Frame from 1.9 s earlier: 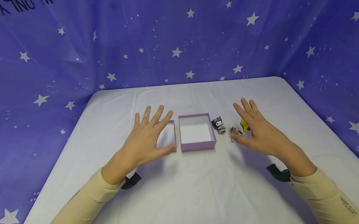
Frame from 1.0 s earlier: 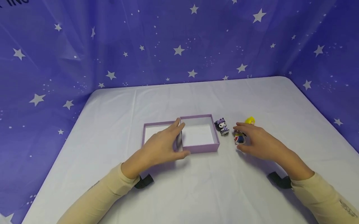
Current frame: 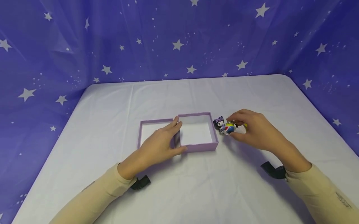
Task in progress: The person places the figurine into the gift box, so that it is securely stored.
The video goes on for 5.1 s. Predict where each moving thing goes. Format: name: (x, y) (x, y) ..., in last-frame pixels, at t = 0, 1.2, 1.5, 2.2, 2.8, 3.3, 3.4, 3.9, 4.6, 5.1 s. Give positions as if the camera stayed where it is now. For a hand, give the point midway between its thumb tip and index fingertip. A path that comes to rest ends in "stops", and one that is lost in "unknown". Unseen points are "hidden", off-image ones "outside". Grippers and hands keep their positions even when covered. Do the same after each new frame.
small multicolored figurine: (230, 128) (186, 136) (186, 138) stops
black and purple Kuromi figurine: (220, 124) (220, 124) (220, 124) (220, 124) (220, 124) (221, 124) (223, 124) (220, 116) (199, 125) (194, 130)
right hand: (229, 130) (184, 139) (184, 142) (202, 118) (220, 124) (221, 124) (222, 123) (218, 116) (197, 126) (192, 132)

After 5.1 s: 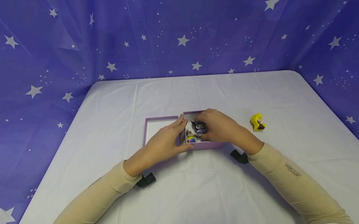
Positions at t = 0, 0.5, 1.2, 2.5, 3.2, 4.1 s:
yellow-haired princess figurine: (257, 123) (257, 123) hidden (255, 122) (237, 118) (211, 131)
right hand: (197, 130) (196, 128) (230, 112) (256, 122) (236, 119) (209, 133)

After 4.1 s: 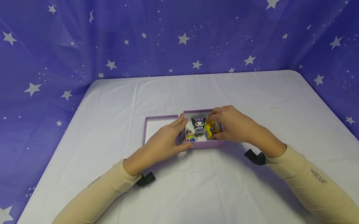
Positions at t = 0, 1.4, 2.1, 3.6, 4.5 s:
purple gift box lid: (160, 130) (160, 130) (161, 133) (168, 104) (203, 106)
left hand: (189, 132) (171, 120) (151, 125) (151, 109) (182, 112)
right hand: (209, 132) (178, 123) (164, 128) (186, 104) (223, 109)

